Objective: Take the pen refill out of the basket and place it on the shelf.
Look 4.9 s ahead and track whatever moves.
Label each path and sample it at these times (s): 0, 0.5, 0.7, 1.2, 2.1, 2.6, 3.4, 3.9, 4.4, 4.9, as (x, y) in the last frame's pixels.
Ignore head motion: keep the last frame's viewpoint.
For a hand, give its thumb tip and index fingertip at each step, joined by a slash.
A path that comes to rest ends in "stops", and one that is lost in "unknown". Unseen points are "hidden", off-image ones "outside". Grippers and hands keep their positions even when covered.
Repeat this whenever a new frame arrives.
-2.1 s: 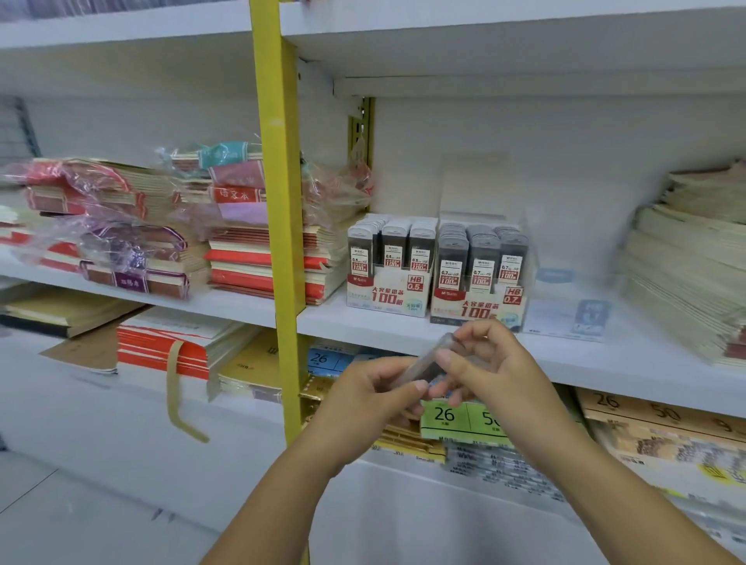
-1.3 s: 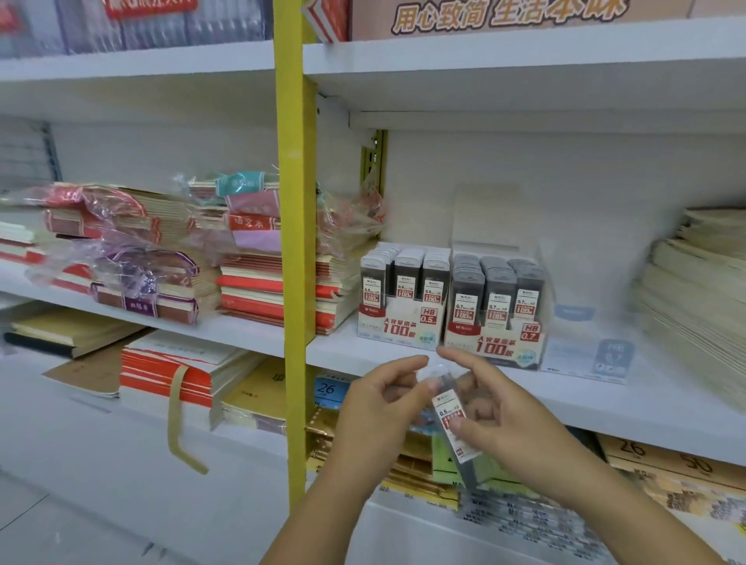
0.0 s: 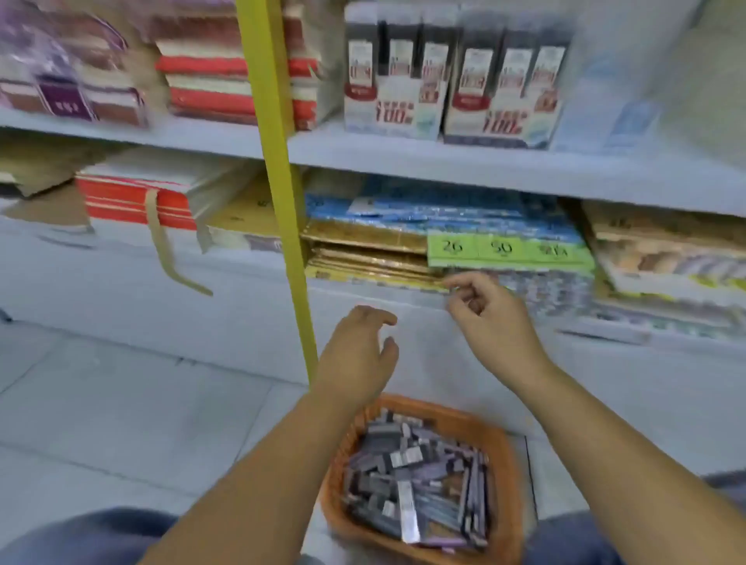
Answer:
bunch of lead refill cases: hidden hidden hidden (393, 450) (387, 445) (364, 473) (350, 471) (351, 472) (393, 364) (416, 193)
pencil lead refill case: hidden hidden hidden hidden hidden hidden (432, 467) (433, 435) (434, 383) (530, 231)
pencil lead refill case: (407, 507) (407, 507) (407, 507) (407, 507) (407, 507) (420, 515) (363, 469) (364, 471) (420, 354) (479, 184)
left hand: (389, 338)/(394, 320) (385, 498)/(378, 476) (385, 472)/(381, 446) (387, 464)/(382, 438) (403, 453)/(401, 448) (383, 482)/(383, 477) (370, 480)/(373, 476) (371, 480)/(375, 479) (438, 378)/(421, 373) (465, 211)/(446, 199)
right hand: (449, 292)/(437, 285) (448, 502)/(446, 487) (424, 469)/(441, 455) (430, 459)/(436, 447) (421, 454)/(419, 436) (419, 493)/(430, 506) (430, 469)/(429, 457) (427, 479)/(429, 471) (425, 368)/(433, 379) (532, 200)/(505, 175)

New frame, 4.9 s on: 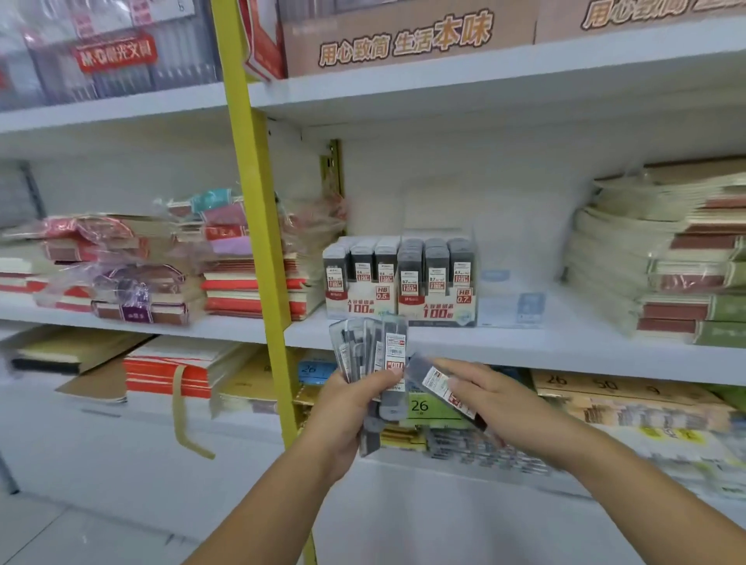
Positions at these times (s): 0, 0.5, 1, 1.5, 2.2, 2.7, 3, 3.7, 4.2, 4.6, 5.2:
bunch of lead refill cases: (367, 361) (362, 353) (334, 335) (298, 323) (302, 324) (328, 338) (323, 334) (378, 327) (379, 337) (374, 350) (352, 323)
pencil lead refill case: (445, 390) (435, 344) (415, 282) (357, 250) hidden hidden hidden hidden hidden hidden hidden
pencil lead refill case: (394, 363) (388, 355) (357, 333) (315, 320) (326, 319) (380, 337) (378, 336) (433, 268) hidden hidden hidden
pencil lead refill case: hidden hidden hidden hidden hidden hidden hidden (394, 326) (403, 337) (423, 343) (416, 352)
left hand: (401, 375)/(392, 363) (394, 363)/(384, 355) (363, 335)/(356, 334) (321, 322)/(316, 320) (338, 325)/(341, 318) (359, 338)/(353, 331) (357, 339)/(349, 328) (410, 333)/(407, 337) (407, 340)/(417, 325) (404, 352)/(415, 342) (386, 327)/(380, 321)
right hand: (443, 367)/(421, 350) (459, 315)/(444, 312) (431, 270)/(442, 255) (353, 231)/(357, 218) (330, 306)/(324, 285) (377, 320)/(362, 312) (398, 329)/(387, 312) (441, 252)/(439, 243) (404, 321)/(401, 288) (429, 324)/(442, 298) (414, 352)/(412, 329)

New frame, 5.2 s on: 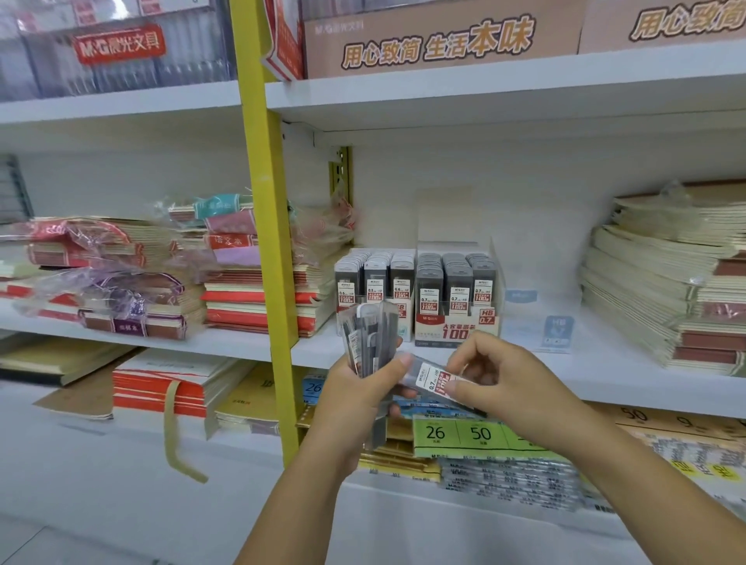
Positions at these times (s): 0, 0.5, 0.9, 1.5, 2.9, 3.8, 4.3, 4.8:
bunch of lead refill cases: (369, 347) (378, 338) (375, 344) (376, 363) (400, 338) (419, 364) (414, 369) (404, 355)
pencil lead refill case: (443, 383) (478, 248) (479, 284) hidden hidden hidden hidden hidden
pencil lead refill case: hidden hidden (397, 342) (428, 351) (500, 250) hidden hidden hidden
pencil lead refill case: hidden hidden hidden (385, 398) hidden (449, 382) (493, 334) (487, 295)
left hand: (407, 353)/(399, 345) (406, 352)/(409, 345) (401, 347)/(404, 327) (415, 358)/(417, 347) (432, 362)/(431, 340) (450, 375)/(458, 366) (439, 370)/(445, 364) (423, 358)/(429, 362)
right hand: (439, 382)/(439, 358) (482, 244)/(494, 212) (467, 288)/(461, 261) (437, 340)/(449, 310) (506, 237)/(511, 215) (460, 341)/(453, 317) (511, 312)/(524, 294) (485, 269)/(487, 264)

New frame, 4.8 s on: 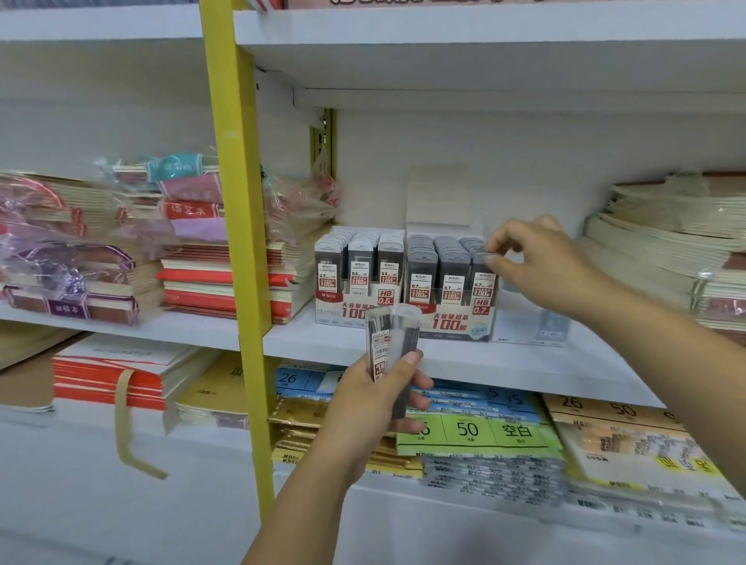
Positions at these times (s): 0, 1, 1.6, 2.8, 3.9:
pencil lead refill case: (404, 353) (451, 384) (434, 317) hidden hidden
pencil lead refill case: (379, 346) (392, 372) (359, 354) (369, 358) (358, 259)
left hand: (414, 351)/(419, 355) (448, 409)/(441, 388) (380, 347)/(388, 347) (365, 377)/(354, 350) (363, 332)/(340, 289)
right hand: (484, 254)/(486, 248) (468, 354)/(459, 328) (462, 296)/(470, 278) (392, 335)/(390, 321) (356, 241)/(355, 225)

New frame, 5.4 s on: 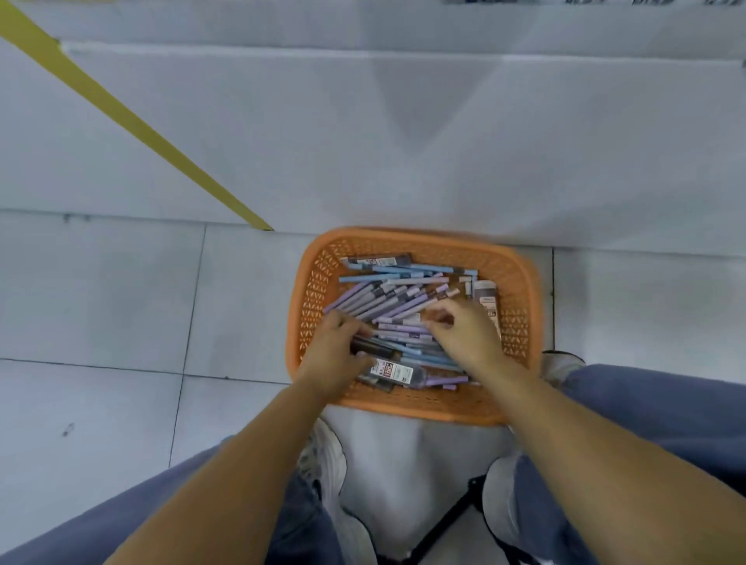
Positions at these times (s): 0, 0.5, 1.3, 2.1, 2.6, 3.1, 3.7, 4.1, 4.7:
bunch of lead refill cases: hidden hidden hidden (349, 313) (312, 305) (246, 361) (259, 339) (268, 332) (268, 339)
pencil lead refill case: (487, 308) (487, 308) (470, 314) (447, 311) (470, 288) (427, 297) (378, 307) (371, 288) (365, 316)
pencil lead refill case: (394, 372) (388, 368) (442, 313) (416, 321) (350, 324) (266, 377) (277, 351) (286, 344) (285, 351)
slim lead refill case: (379, 261) (379, 261) (379, 261) (379, 261) (379, 261) (379, 261) (379, 261) (368, 262) (351, 291)
left hand: (371, 362)/(369, 335) (360, 355)/(359, 330) (359, 353)/(362, 337) (375, 332)/(369, 324) (342, 304)/(337, 301) (273, 349)/(279, 345) (278, 324)/(283, 319) (289, 316)/(293, 308) (288, 322)/(291, 316)
right hand: (428, 319)/(426, 312) (397, 375)/(399, 356) (448, 324)/(467, 293) (425, 326)/(428, 304) (462, 288)/(453, 286) (357, 381)/(359, 360) (377, 317)/(376, 302) (387, 289)/(385, 262) (368, 283)/(370, 275)

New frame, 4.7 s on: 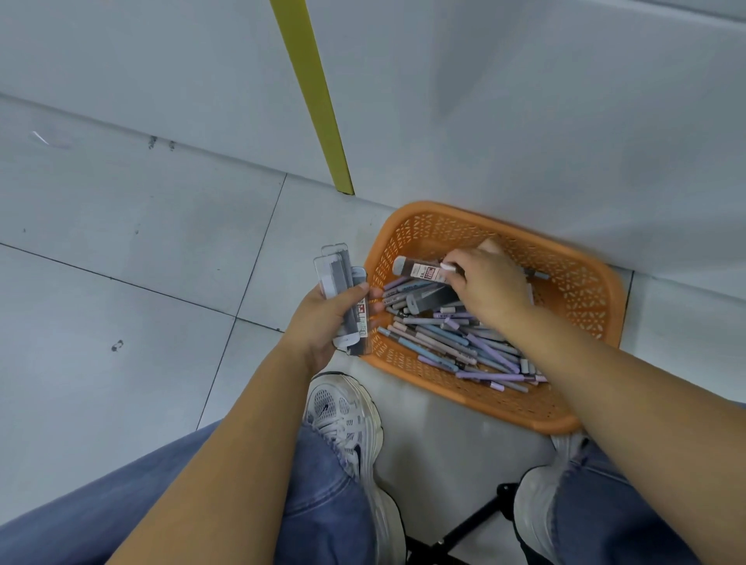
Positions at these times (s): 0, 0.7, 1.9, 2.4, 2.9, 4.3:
pencil lead refill case: (431, 298) (446, 301) hidden hidden hidden hidden
slim lead refill case: (422, 270) (418, 314) hidden hidden hidden hidden
left hand: (367, 285)/(368, 280) (372, 296)/(381, 294) unknown
right hand: (446, 265)/(447, 258) (437, 312)/(446, 293) unknown

